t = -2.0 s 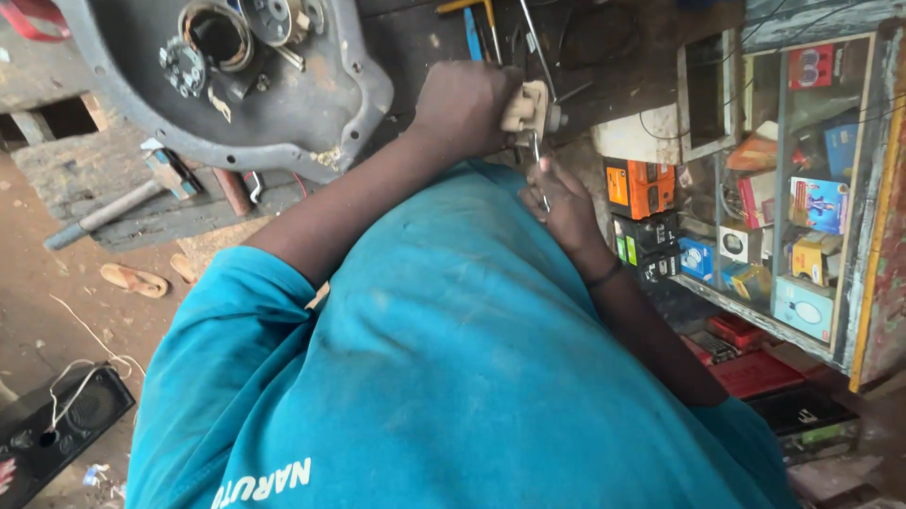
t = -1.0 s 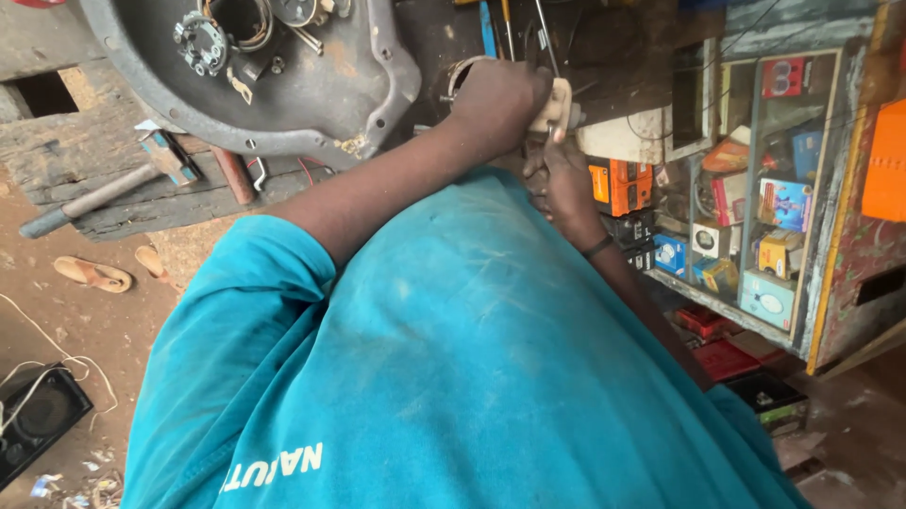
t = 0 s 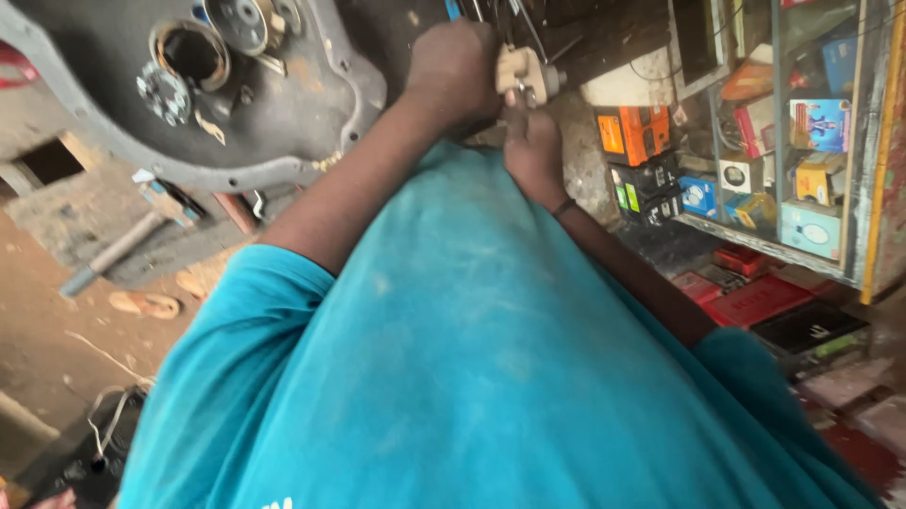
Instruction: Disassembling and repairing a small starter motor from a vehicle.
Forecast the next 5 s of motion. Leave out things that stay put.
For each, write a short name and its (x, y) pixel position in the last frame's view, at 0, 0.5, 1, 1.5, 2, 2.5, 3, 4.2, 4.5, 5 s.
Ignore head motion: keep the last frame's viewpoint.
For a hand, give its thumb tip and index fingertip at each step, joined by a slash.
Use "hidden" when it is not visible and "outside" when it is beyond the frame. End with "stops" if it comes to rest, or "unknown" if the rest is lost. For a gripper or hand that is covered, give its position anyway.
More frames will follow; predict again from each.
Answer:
small steel wrench: (521, 107) (524, 109) (516, 116) (560, 118) (545, 103) (541, 77) (541, 115) (519, 107) (518, 117) (557, 109)
left hand: (505, 106)/(486, 76) (501, 94)/(485, 58) (501, 98)/(487, 54) (497, 87)/(486, 54) (489, 82)/(484, 50) (496, 93)/(481, 47) (492, 90)/(480, 48) (500, 79)/(481, 43) (489, 79)/(482, 51) (502, 90)/(519, 23)
right hand: (513, 108)/(513, 141) (510, 111)/(504, 134) (512, 136)/(506, 152) (560, 130)/(558, 121) (541, 109)/(542, 111) (531, 69)/(538, 69) (534, 122)/(529, 96) (509, 118)/(517, 123) (515, 130)/(520, 132) (560, 110)/(568, 114)

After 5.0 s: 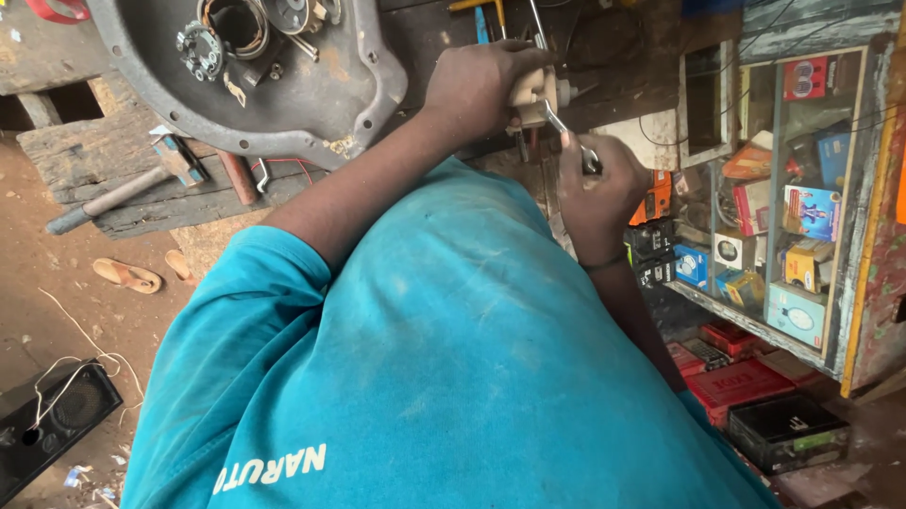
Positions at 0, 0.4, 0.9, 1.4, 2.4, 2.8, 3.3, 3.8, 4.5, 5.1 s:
small steel wrench: (571, 136) (563, 122) (542, 140) (539, 132) (526, 142) hidden hidden hidden (553, 105) (567, 101)
left hand: (521, 113)/(546, 55) (514, 122)/(538, 62) (516, 112)/(538, 56) (519, 107)/(539, 58) (521, 120)/(521, 62) (518, 128)/(528, 60) (515, 115)/(523, 55) (521, 113)/(530, 65) (518, 121)/(527, 49) (514, 114)/(528, 42)
right hand: (573, 136)/(579, 142) (551, 109)/(561, 119) (538, 147)/(542, 155) (524, 137)/(536, 138) (505, 159)/(517, 148) (591, 120)/(595, 120) (520, 107)/(553, 70) (525, 119)/(557, 78) (529, 90)/(540, 114) (530, 97)/(537, 94)

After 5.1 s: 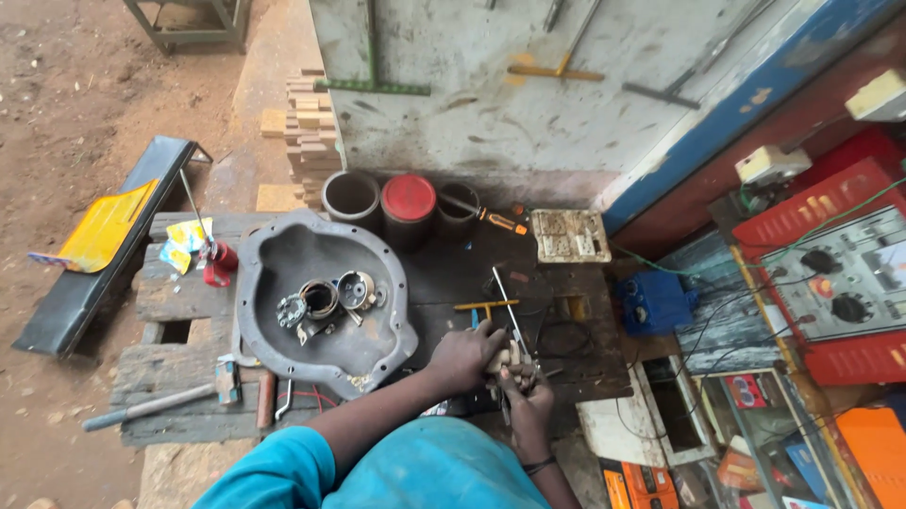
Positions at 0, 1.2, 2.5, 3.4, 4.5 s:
starter motor housing with armature: (508, 361) (512, 368) (518, 367) (510, 369) (479, 376)
small steel wrench: (529, 379) hidden (543, 379) (532, 385) (515, 365)
left hand: (491, 381)/(499, 338) (496, 387)/(504, 349) (509, 383)/(509, 344) (499, 381)/(503, 340) (482, 382)/(477, 351)
right hand: (504, 373)/(509, 372) (520, 378)/(519, 373) (519, 378)/(523, 371) (509, 379)/(513, 381) (488, 360)/(491, 348)

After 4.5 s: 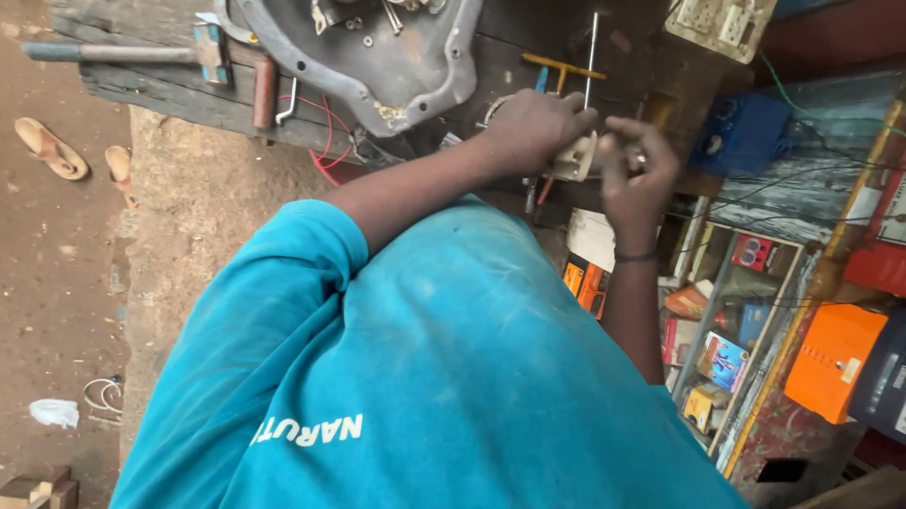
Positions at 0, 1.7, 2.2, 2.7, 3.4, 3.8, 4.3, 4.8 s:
starter motor housing with armature: (573, 156) (556, 167) (551, 182) (540, 170) (542, 145) (540, 139) stops
small steel wrench: (636, 161) hidden (634, 224) (633, 195) (582, 167) (571, 179) (713, 149) (661, 116)
metal solenoid plunger with spring: hidden (575, 159) (586, 178) (596, 163) (586, 138) (579, 134) (666, 124) (592, 127)
left hand: (573, 163)/(585, 122) (411, 51)/(374, 28) unknown
right hand: (603, 142)/(612, 127) (566, 186)/(587, 149) (573, 206)/(600, 164) (579, 192)/(587, 152) (567, 151)/(581, 113) (563, 139)/(581, 117) (691, 118)/(669, 112) (622, 108)/(581, 115)

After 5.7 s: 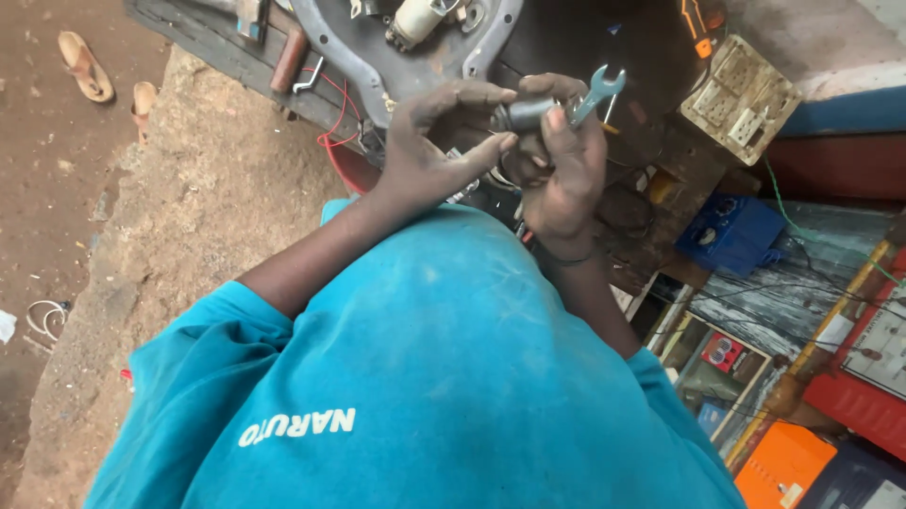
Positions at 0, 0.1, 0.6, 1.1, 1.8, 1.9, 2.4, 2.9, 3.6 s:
starter motor housing with armature: (525, 159) (526, 160) (529, 161) (529, 161) (529, 161) (529, 161) (529, 161) (563, 181) (593, 156)
small steel wrench: (586, 103) (582, 99) (498, 127) (447, 142) (610, 186) (613, 192) (598, 172) hidden hidden
metal solenoid plunger with spring: (528, 113) (522, 107) (444, 117) (384, 122) (360, 51) (360, 51) (384, 59) (406, 66) (406, 66)
left hand: (510, 142)/(510, 90) (501, 136)/(504, 84) (430, 143)/(439, 88) (379, 149)/(408, 101) (367, 67)/(366, 44) (368, 68)/(370, 46) (462, 116)/(469, 74) (551, 199)/(570, 166) (597, 203)/(643, 126)
right hand: (561, 108)/(538, 86) (551, 110)/(536, 93) (469, 131)/(463, 108) (408, 147)/(416, 126) (575, 168)/(564, 161) (594, 176)/(577, 172) (586, 174)/(579, 170) (600, 173)/(578, 161) (700, 139)/(679, 122)

